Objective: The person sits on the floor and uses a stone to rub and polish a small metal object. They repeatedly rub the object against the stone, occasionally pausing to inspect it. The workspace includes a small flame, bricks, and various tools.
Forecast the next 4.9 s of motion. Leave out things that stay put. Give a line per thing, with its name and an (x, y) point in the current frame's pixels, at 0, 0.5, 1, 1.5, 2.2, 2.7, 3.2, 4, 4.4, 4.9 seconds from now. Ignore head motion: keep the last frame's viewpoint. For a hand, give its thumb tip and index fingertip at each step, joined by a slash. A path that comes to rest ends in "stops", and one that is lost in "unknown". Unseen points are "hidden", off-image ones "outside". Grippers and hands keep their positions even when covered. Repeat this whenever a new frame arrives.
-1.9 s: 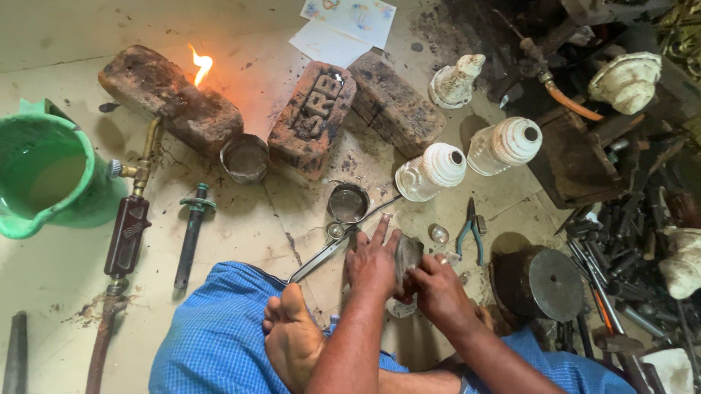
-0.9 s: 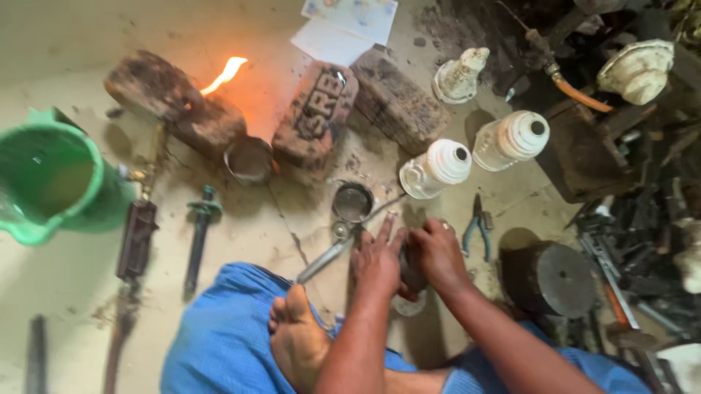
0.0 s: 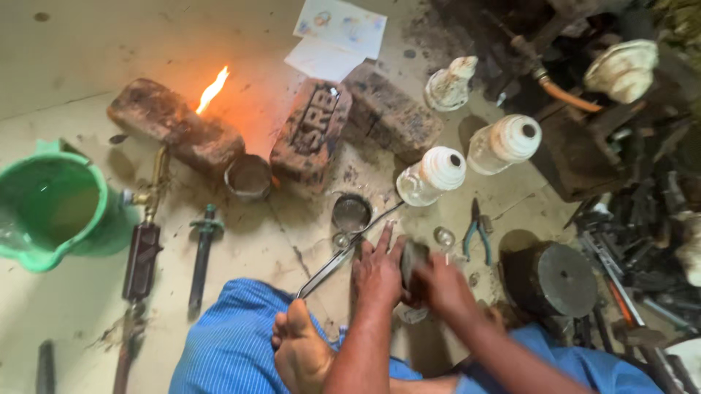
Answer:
left hand: (399, 282)/(403, 240) (406, 303)/(400, 237) (409, 308)/(401, 235) (411, 311)/(401, 235) (408, 303)/(400, 234) (401, 284)/(404, 239) (407, 290)/(405, 238) (408, 300)/(405, 237) (415, 314)/(403, 237) (411, 301)/(404, 238)
right hand: (420, 279)/(412, 268) (420, 260)/(423, 261) (420, 281)/(415, 271) (413, 272)/(419, 260) (421, 280)/(411, 269) (429, 279)/(414, 267) (426, 268)/(420, 260) (428, 284)/(417, 271) (428, 272)/(435, 253) (421, 280)/(418, 272)

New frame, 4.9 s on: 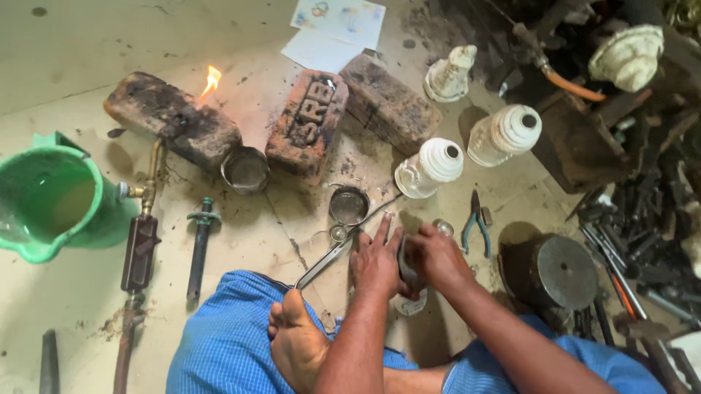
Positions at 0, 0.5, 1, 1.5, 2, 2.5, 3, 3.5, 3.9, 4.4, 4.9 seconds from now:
small white metal cone: hidden hidden hidden hidden (425, 276) (416, 263) (416, 264) hidden hidden hidden hidden
grey rubbing stone: (409, 265) (411, 271) (411, 278) (410, 269) (410, 268) (410, 270) (409, 268) (409, 274) (410, 270) (414, 272) (416, 280)
left hand: (406, 299)/(399, 236) (396, 283)/(398, 240) (405, 302)/(398, 235) (408, 308)/(400, 235) (408, 309)/(398, 234) (409, 309)/(398, 233) (408, 307)/(399, 232) (404, 303)/(399, 233) (403, 293)/(398, 236) (403, 296)/(398, 238) (400, 285)/(400, 235)
right hand: (417, 278)/(413, 270) (413, 270)/(408, 253) (417, 273)/(412, 264) (430, 278)/(413, 267) (424, 276)/(410, 259) (420, 273)/(420, 252) (422, 272)/(423, 254) (420, 271)/(409, 257) (416, 267)/(414, 259) (414, 267)/(412, 255) (417, 263)/(417, 263)

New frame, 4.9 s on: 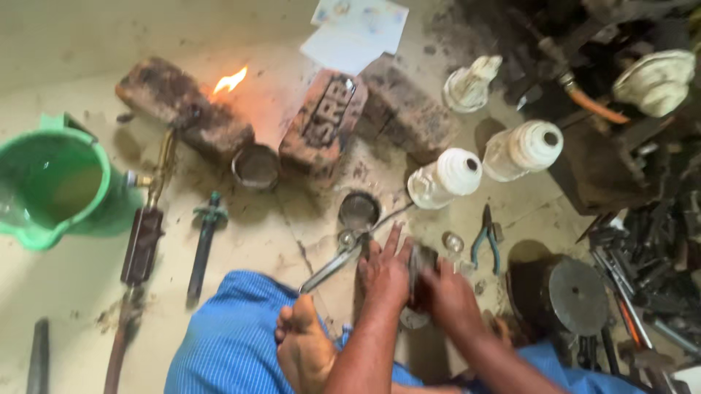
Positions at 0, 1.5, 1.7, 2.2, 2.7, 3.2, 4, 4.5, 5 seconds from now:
small white metal cone: hidden (492, 269) (505, 274) (489, 276) (493, 274) (473, 265) (486, 269) (429, 249) (423, 242)
grey rubbing stone: (422, 277) (420, 271) (426, 271) (416, 256) (416, 256) (416, 256) (416, 256) (418, 264) (421, 264)
left hand: (406, 282)/(407, 231) (414, 313)/(415, 231) (447, 300)/(441, 240) (500, 310)/(494, 251) (497, 300)/(489, 257) (492, 287)/(480, 246) (486, 295)/(490, 254) (404, 257)/(400, 235) (385, 253)/(391, 240)
right hand: (424, 260)/(424, 260) (502, 274)/(498, 256) (509, 285)/(513, 265) (495, 285)/(495, 267) (489, 285)/(481, 266) (485, 276)/(481, 264) (492, 282)/(495, 266) (444, 270)/(440, 260) (431, 255)/(430, 235)

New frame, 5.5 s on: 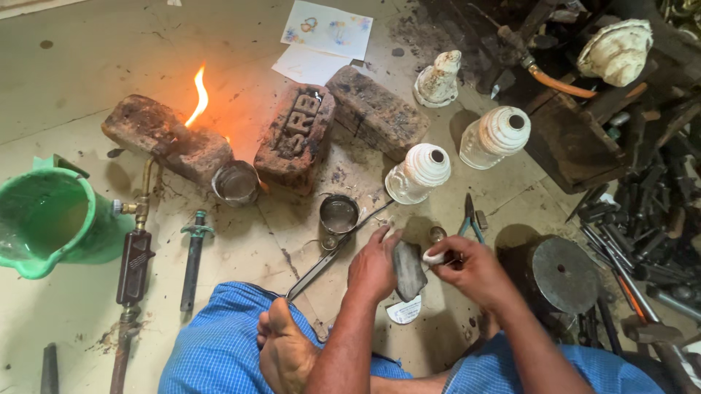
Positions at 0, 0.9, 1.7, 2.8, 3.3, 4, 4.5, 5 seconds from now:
small white metal cone: (434, 257) (405, 270) (404, 261) hidden hidden hidden hidden hidden
grey rubbing stone: (407, 270) (410, 263) (404, 256) (413, 270) (411, 259) stops
left hand: (388, 269)/(399, 230) (399, 297)/(392, 221) (413, 300)/(381, 218) (398, 283)/(392, 230) (405, 284)/(391, 227) stops
right hand: (441, 273)/(433, 255) (453, 319)/(435, 310) (412, 269)/(405, 249) (419, 272)/(410, 265) (413, 262)/(402, 252) (417, 266)/(405, 256) (419, 272)/(410, 261) (414, 267)/(411, 264)

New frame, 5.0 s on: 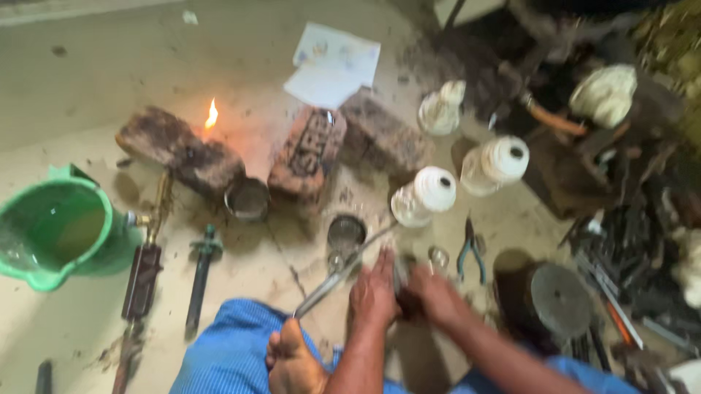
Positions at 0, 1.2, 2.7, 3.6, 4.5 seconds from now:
small shiny metal cup: (438, 258) hidden hidden hidden (403, 277)
left hand: (397, 310)/(386, 248) (410, 336)/(382, 259) (393, 297)/(387, 250) (397, 313)/(389, 255) (402, 316)/(384, 247)
right hand: (409, 289)/(406, 285) (443, 289)/(436, 267) (412, 291)/(399, 276) (405, 272)/(407, 276) (419, 290)/(410, 269)

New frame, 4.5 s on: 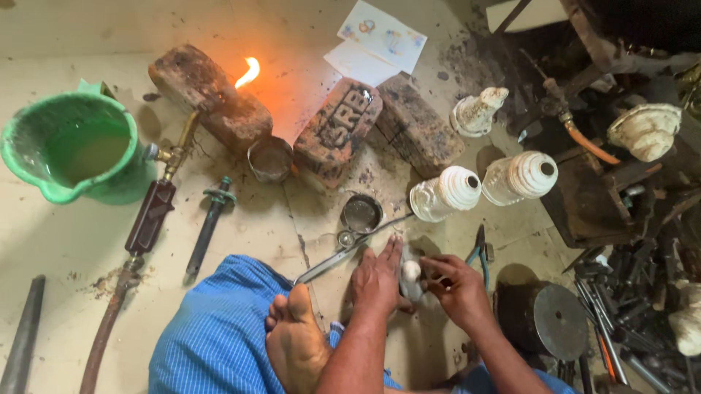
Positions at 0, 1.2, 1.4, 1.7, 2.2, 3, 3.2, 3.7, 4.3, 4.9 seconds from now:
right hand: (425, 286)/(419, 264) (416, 267)/(415, 267) (415, 271)/(414, 257) (408, 276)/(414, 267) (418, 277)/(415, 261) (414, 280)/(411, 267) (417, 274)/(412, 265) (418, 288)/(409, 271) (416, 274)/(415, 262) (418, 280)/(422, 259)

